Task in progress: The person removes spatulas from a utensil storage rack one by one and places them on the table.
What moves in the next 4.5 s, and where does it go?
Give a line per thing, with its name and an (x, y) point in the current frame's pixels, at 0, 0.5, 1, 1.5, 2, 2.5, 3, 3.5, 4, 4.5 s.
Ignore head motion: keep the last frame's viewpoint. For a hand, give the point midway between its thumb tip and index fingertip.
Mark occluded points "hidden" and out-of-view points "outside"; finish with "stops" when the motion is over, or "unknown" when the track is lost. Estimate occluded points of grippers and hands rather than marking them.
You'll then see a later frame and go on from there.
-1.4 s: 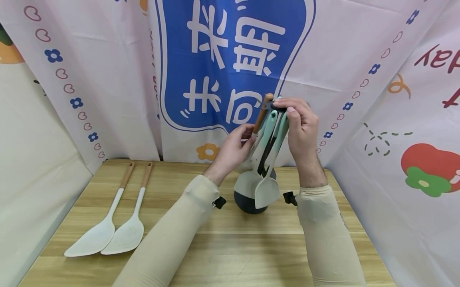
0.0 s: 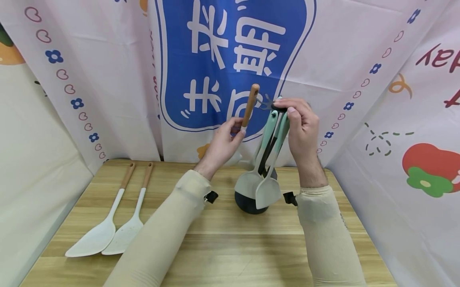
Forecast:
white spatula with wooden handle: (243, 130) (235, 131) (227, 134) (219, 137) (214, 144) (204, 149) (193, 155) (183, 162) (177, 167) (173, 175)
left hand: (239, 126) (231, 126) (224, 128) (217, 130) (212, 136) (201, 142) (192, 145) (183, 151) (176, 155) (173, 160)

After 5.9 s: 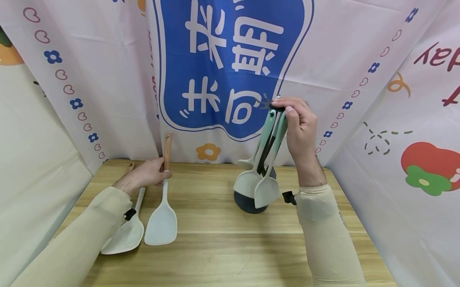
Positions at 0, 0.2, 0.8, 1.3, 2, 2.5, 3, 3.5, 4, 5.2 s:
white spatula with wooden handle: (165, 190) (164, 192) (164, 197) stops
left hand: (163, 173) (162, 176) (161, 183) (162, 185) (162, 189) (161, 191) (162, 179) (176, 166) (190, 158) (222, 161)

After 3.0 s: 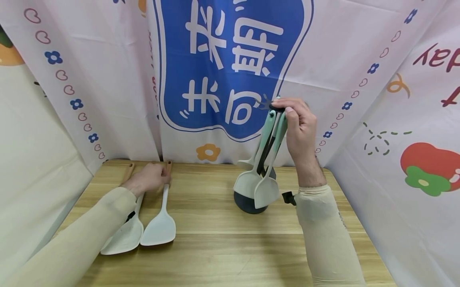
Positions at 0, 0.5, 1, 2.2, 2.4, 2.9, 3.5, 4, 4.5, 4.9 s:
left hand: (162, 180) (176, 166) (190, 159) (222, 161) (228, 162) (240, 162) (250, 161) (252, 161) (249, 161) (246, 161)

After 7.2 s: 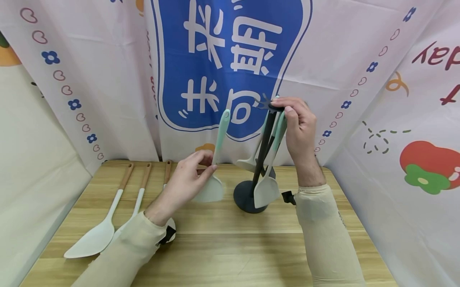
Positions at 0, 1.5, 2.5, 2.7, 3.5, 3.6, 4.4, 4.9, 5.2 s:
wide spatula with mint handle: (216, 158) (203, 186) (194, 192) (193, 193) (191, 193) (191, 193) (190, 196) stops
left hand: (210, 164) (199, 184) (191, 189) (190, 189) (187, 188) (186, 188) (186, 190) stops

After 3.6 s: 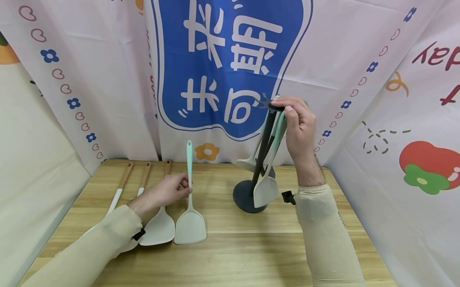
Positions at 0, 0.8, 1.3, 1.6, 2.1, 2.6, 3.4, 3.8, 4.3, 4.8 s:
left hand: (186, 188) (186, 190) (185, 191) (184, 191) (182, 193) (181, 195) (182, 186) (189, 172) (206, 159) (221, 152)

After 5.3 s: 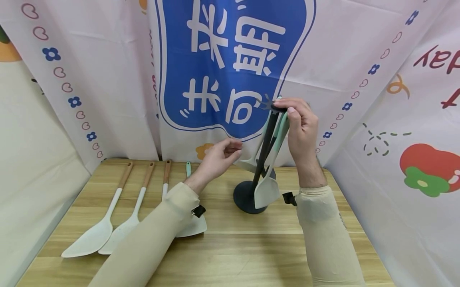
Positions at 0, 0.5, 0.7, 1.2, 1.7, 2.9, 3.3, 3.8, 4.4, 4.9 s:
gray spatula with mint handle: (259, 144) (259, 144) (259, 144) (259, 144) (258, 141) (245, 141) (256, 143) (249, 133) (242, 132) (237, 138)
left hand: (235, 149) (248, 152) (250, 153) (251, 152) (249, 150) (241, 143) (247, 152) (241, 144) (234, 146) (231, 146)

